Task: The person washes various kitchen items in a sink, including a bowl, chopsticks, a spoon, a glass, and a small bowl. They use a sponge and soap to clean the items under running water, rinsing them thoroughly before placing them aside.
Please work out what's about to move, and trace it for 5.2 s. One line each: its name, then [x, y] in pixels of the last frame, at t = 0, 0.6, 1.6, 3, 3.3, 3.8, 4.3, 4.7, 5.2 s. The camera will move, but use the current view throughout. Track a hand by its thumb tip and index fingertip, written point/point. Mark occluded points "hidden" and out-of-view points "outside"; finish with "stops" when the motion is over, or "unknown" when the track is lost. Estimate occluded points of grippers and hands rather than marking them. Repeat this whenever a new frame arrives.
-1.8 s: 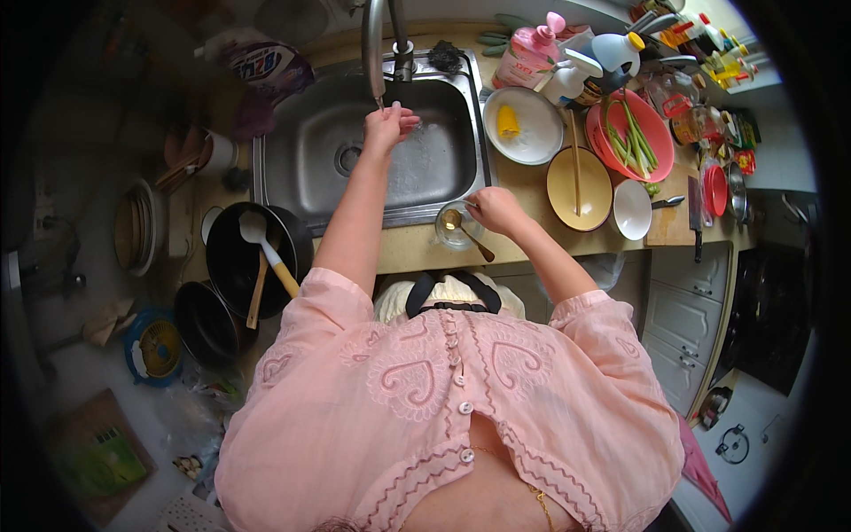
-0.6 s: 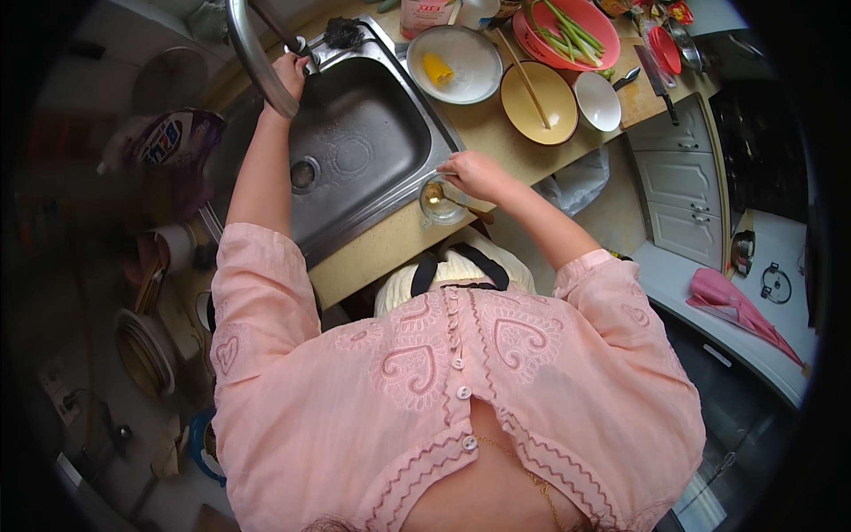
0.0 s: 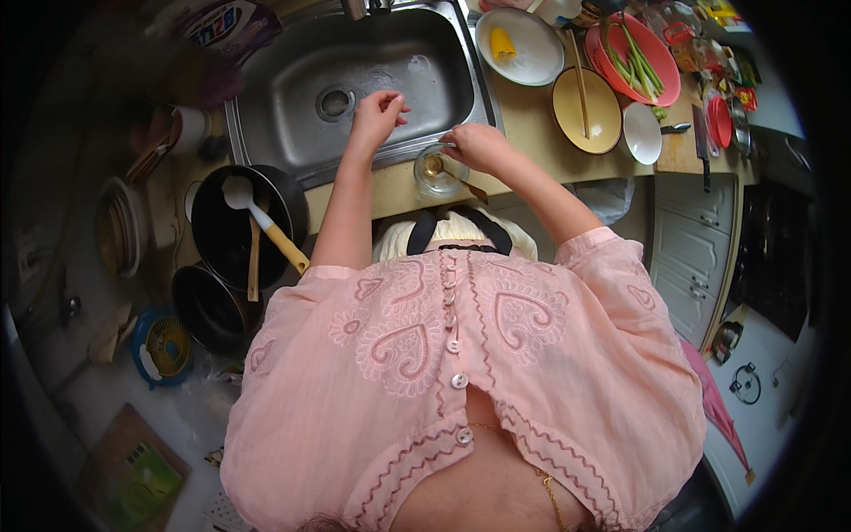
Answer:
small gold spoon: [457, 180] [462, 183] [462, 167] [371, 61] [385, 57] [392, 56] [376, 64] [399, 45] [390, 59]
left hand: [402, 98]/[402, 97] [403, 136]/[399, 133] [427, 124]/[433, 131] [371, 39]/[370, 31] [379, 46]/[378, 38] [379, 47]/[378, 39] [363, 39]/[366, 39] [386, 32]/[389, 36] [375, 28]/[382, 31]
right hand: [446, 151]/[448, 145] [459, 176]/[477, 189] [457, 168]/[471, 185] [377, 7]/[383, 2] [373, 11]/[379, 12] [374, 15]/[379, 18] [378, 36]/[393, 54] [407, 69]/[412, 86] [399, 75]/[398, 95]

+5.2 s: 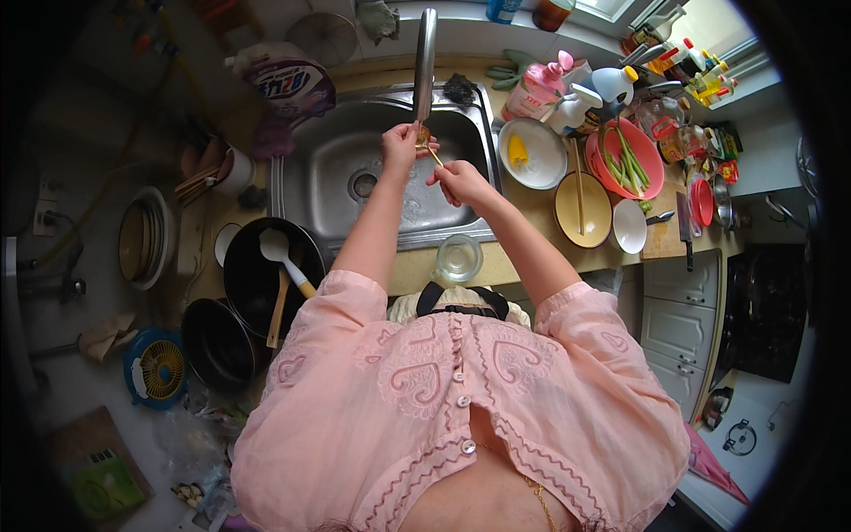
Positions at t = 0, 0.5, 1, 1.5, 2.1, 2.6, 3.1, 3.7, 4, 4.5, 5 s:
small gold spoon: [436, 157] [432, 162] [432, 152] [431, 163] [418, 155] [425, 160] [421, 158] [410, 167] [412, 162] [420, 162] [428, 163]
left hand: [419, 124]/[423, 127] [422, 124]/[425, 130] [425, 133]/[433, 141] [427, 130]/[426, 131] [409, 128]/[416, 136] [421, 131]/[417, 130] [409, 130]/[416, 134] [412, 154]/[420, 157] [416, 150]/[425, 158] [412, 146]/[412, 153] [411, 130]/[405, 125]
right hand: [435, 170]/[431, 188] [432, 170]/[428, 187] [431, 165]/[428, 182] [433, 176]/[429, 193] [422, 167]/[418, 186] [428, 172]/[424, 191] [425, 168]/[421, 188] [397, 138]/[401, 139] [399, 122]/[397, 137] [407, 136]/[410, 141] [412, 142]/[405, 148]

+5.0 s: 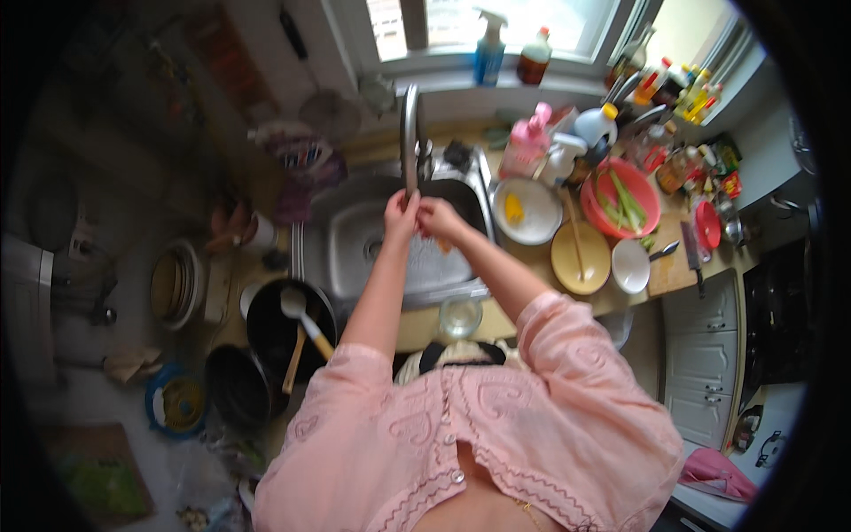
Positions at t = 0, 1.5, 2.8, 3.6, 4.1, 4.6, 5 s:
small gold spoon: [431, 226] [421, 205] [399, 206] [433, 218] [438, 220] [435, 212] [431, 221]
left hand: [414, 196]/[409, 191] [413, 194]/[415, 201] [384, 191]/[390, 191] [424, 204]/[421, 204] [422, 199]/[424, 201] [434, 209]/[442, 209] [416, 204]/[419, 204]
right hand: [415, 208]/[410, 214] [430, 207]/[429, 211] [405, 206]/[409, 208] [451, 220]/[452, 230] [454, 226]/[455, 238] [449, 217]/[452, 230] [445, 225]/[439, 239]

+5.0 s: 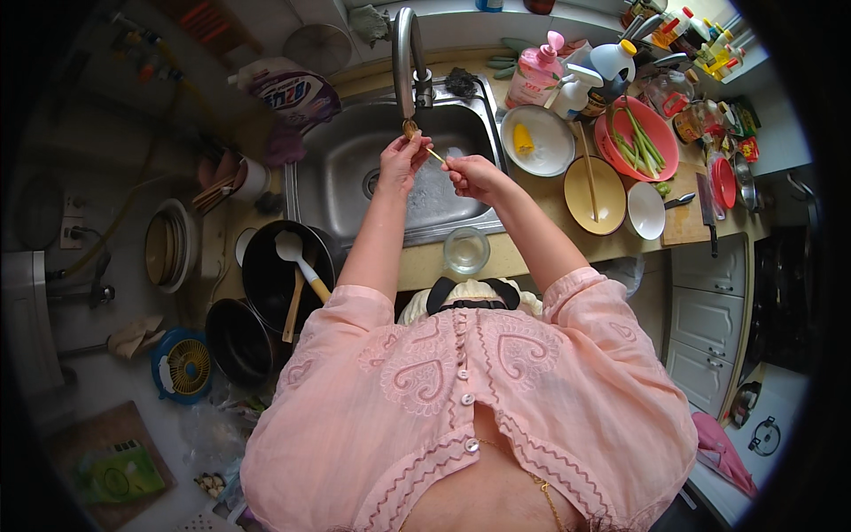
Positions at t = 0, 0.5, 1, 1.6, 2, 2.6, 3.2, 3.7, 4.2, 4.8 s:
small gold spoon: [432, 153] [436, 155] [425, 147] [418, 151] [424, 152] [414, 149] [365, 149] [316, 152] hidden hidden
left hand: [416, 135]/[419, 135] [399, 129]/[409, 133] [400, 132]/[406, 133] [404, 136]/[414, 139] [409, 132]/[413, 139] [387, 139]/[390, 135] [320, 163]/[325, 153] [288, 130]/[293, 123] [240, 155]/[243, 143] [217, 163]/[217, 154]
right hand: [447, 157]/[441, 171] [455, 165]/[452, 178] [438, 154]/[439, 169] [425, 155]/[426, 167] [437, 162]/[439, 166] [433, 151]/[436, 150] [415, 177]/[411, 168] [399, 157]/[384, 165] [386, 189]/[393, 184] [446, 207]/[448, 204]

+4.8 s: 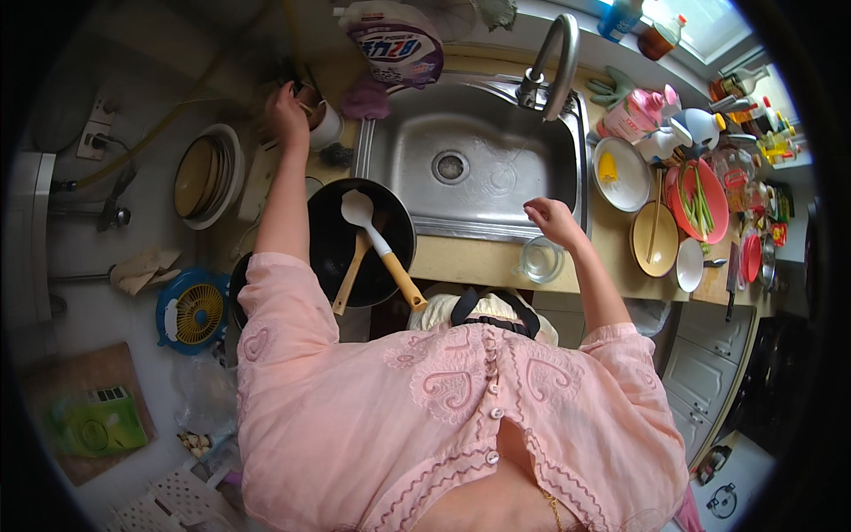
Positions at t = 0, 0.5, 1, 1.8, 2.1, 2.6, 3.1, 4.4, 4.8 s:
clear glass mug: [541, 259] [540, 259] [538, 191] [519, 163] [522, 161] [525, 159] [543, 157] [534, 161] [537, 161]
left hand: [293, 95]/[294, 86] [335, 94]/[324, 81] [506, 129]/[503, 133] [482, 148]/[505, 155] [487, 145]/[511, 155] [491, 140]/[515, 148] [518, 151]/[520, 158] [513, 157]/[506, 162] [514, 156]/[512, 160]
right hand: [528, 210]/[527, 207] [532, 243]/[539, 233] [542, 188]/[543, 186] [498, 196]/[506, 189] [500, 190]/[508, 187] [533, 158]/[536, 144] [543, 163]/[540, 150] [531, 170]/[538, 148] [530, 171]/[540, 147]

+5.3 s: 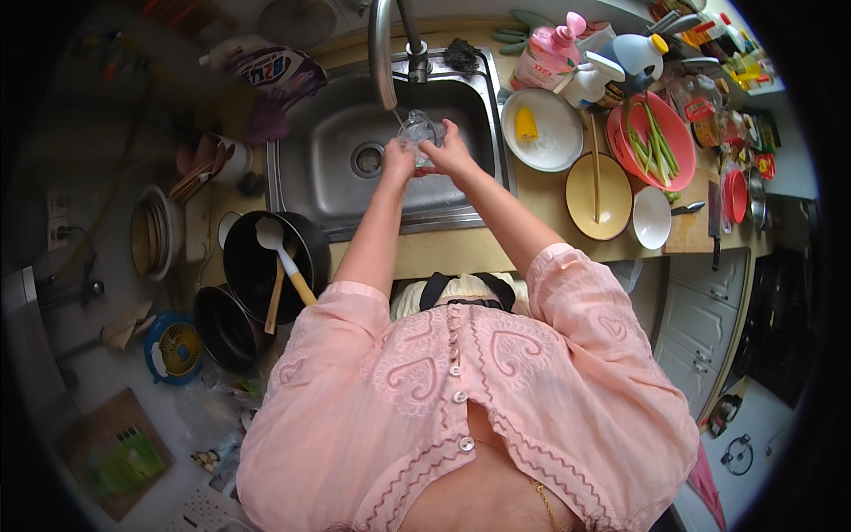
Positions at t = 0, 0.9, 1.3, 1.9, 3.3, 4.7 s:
left hand: [415, 141]/[412, 142] [404, 139]/[409, 132] [416, 133]/[415, 130] [410, 134]/[410, 134] [417, 132]/[418, 136] [402, 119]/[399, 125]

